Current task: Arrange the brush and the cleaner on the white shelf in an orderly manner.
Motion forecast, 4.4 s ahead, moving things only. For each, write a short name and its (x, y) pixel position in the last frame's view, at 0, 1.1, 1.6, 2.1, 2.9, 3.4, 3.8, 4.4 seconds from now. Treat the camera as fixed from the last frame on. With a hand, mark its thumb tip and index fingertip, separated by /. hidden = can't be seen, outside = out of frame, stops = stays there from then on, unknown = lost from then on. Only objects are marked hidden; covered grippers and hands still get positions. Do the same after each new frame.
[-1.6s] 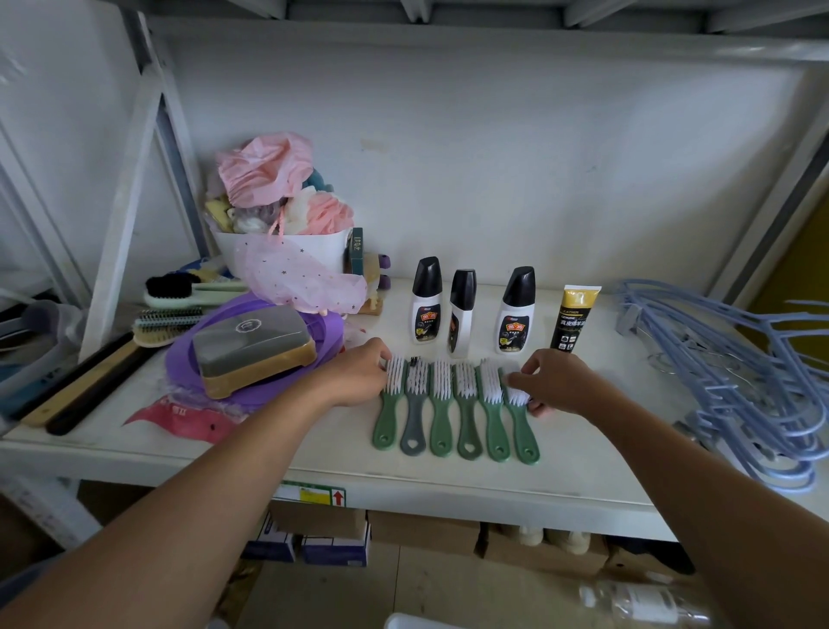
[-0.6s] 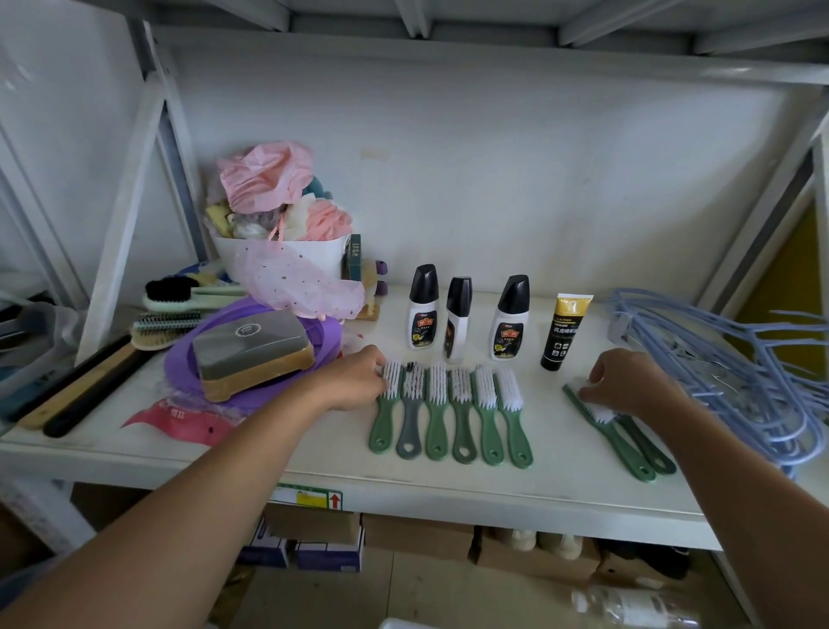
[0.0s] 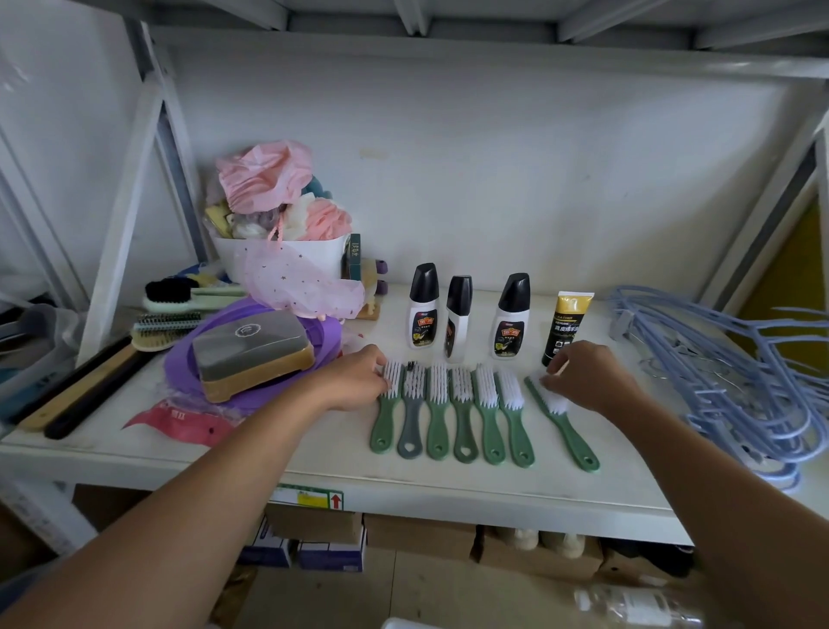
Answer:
green brush with white bristles: (563, 424) (549, 422) (543, 422) stops
dark green brush with white bristles: hidden hidden hidden hidden (618, 427) (585, 420) (583, 420) (577, 422)
right hand: (548, 378)/(559, 379) (529, 387)/(545, 380) (531, 384)/(546, 387) (536, 371)/(551, 392) (602, 394)/(605, 373) (567, 386)/(565, 364) (564, 388)/(562, 365) (558, 389)/(558, 368)

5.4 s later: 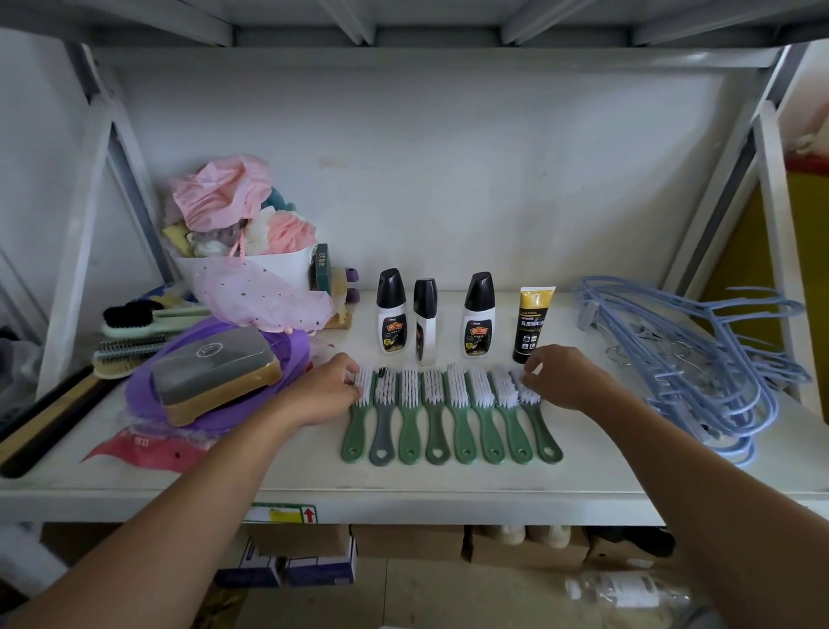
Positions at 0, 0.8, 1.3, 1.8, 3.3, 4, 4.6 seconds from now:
white cleaner bottle with black cap: (391, 311) (391, 311) (390, 310) (391, 310) (373, 311) stops
left hand: (357, 388)/(358, 369) (378, 339)/(358, 317) (390, 331)/(374, 312) (397, 330)/(386, 308) (377, 329)/(374, 306) stops
right hand: (528, 371)/(529, 370) (430, 328)/(445, 330) (415, 327)/(440, 321) (415, 331)/(433, 323) (405, 325)/(418, 327) (412, 325)/(421, 318) (417, 322)/(424, 306)

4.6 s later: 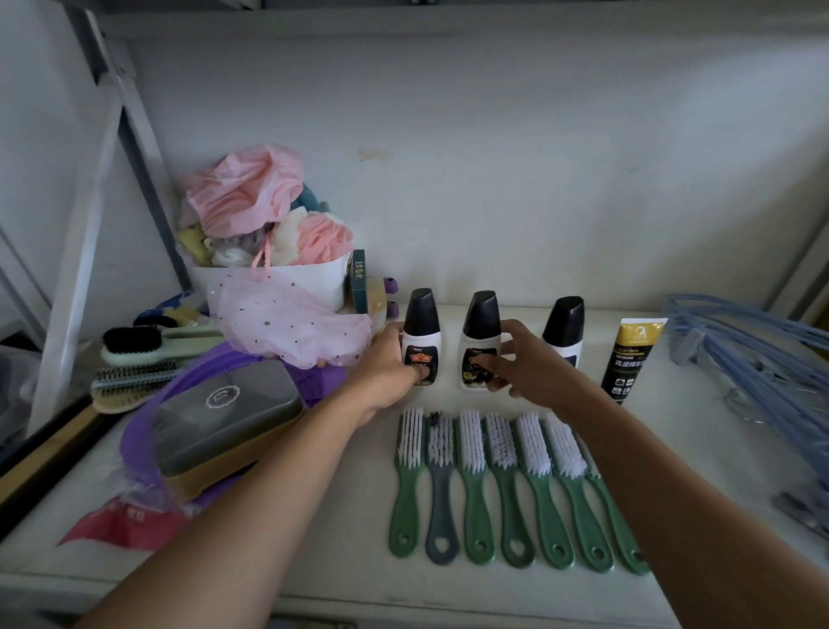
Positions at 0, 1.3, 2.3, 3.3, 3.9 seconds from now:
white cleaner bottle with black cap: (562, 341) (563, 350) (549, 345) stops
left hand: (427, 370)/(418, 328) (441, 376)/(477, 339) (457, 394)/(478, 373) (450, 397)/(465, 372) (454, 394)/(470, 369)
right hand: (479, 355)/(485, 334) (553, 354)/(570, 315) (529, 356)/(553, 343) (527, 357)/(551, 344) (543, 355)/(565, 328)

